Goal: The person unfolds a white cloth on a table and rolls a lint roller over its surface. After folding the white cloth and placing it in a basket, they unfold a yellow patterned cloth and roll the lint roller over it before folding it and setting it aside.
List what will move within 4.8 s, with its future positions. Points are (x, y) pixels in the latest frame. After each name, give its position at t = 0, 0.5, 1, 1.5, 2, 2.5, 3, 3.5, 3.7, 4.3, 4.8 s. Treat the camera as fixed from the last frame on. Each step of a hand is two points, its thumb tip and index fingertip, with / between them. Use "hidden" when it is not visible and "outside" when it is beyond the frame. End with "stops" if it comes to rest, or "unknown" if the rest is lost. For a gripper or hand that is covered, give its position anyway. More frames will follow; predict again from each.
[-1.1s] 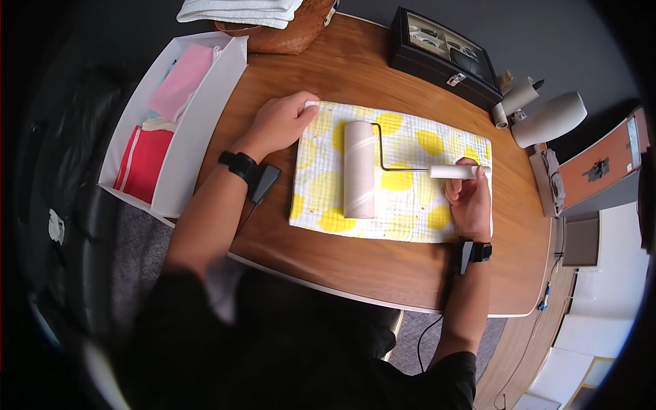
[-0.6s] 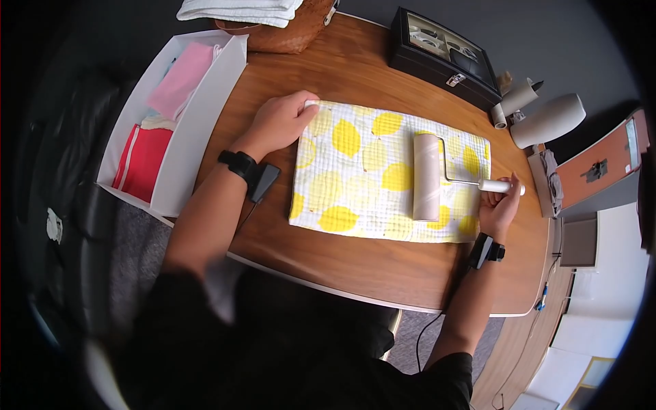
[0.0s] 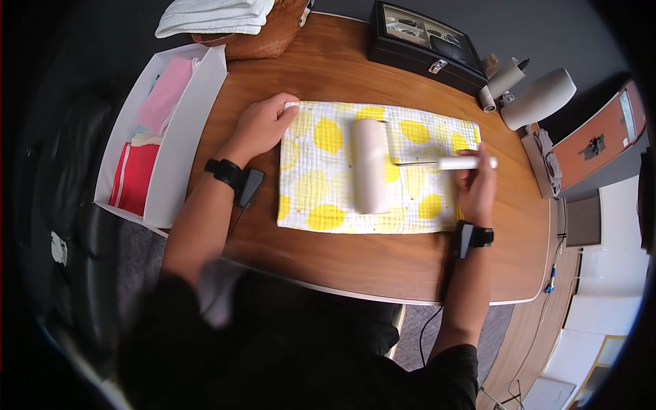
lint roller with white handle: (370, 166) (375, 160) (424, 165) (332, 149) (466, 173) (359, 140) (426, 152) (439, 155) (455, 162) (421, 147) (360, 130)
left hand: (295, 109)/(295, 105) (296, 109)/(294, 105) (295, 109)/(295, 105) (296, 110)/(294, 105) (294, 109)/(293, 104) (283, 100)/(280, 81) (267, 103)/(273, 79) (270, 106)/(280, 84) (280, 99)/(281, 86) (285, 102)/(284, 103) (273, 100)/(279, 93)
right hand: (484, 148)/(465, 157) (483, 147)/(471, 162) (514, 159)/(501, 166) (451, 148)/(428, 154) (537, 175)/(524, 181) (476, 145)/(464, 157) (518, 160)/(504, 167) (520, 164)/(507, 169) (531, 173)/(518, 178) (509, 156)/(494, 160) (471, 125)/(455, 132)

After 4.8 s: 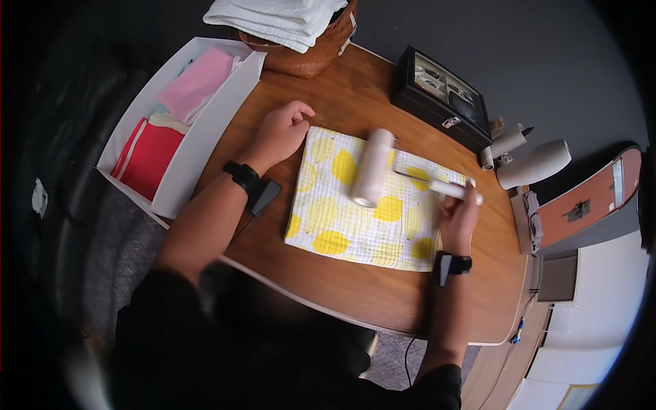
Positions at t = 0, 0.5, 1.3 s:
lint roller with white handle: (373, 168) (410, 182) (443, 196)
left hand: (303, 122)/(309, 116) (307, 122)/(313, 121) (321, 136)/(320, 127)
right hand: (472, 182)/(456, 186) (497, 184)/(485, 187) (508, 207)/(497, 210)

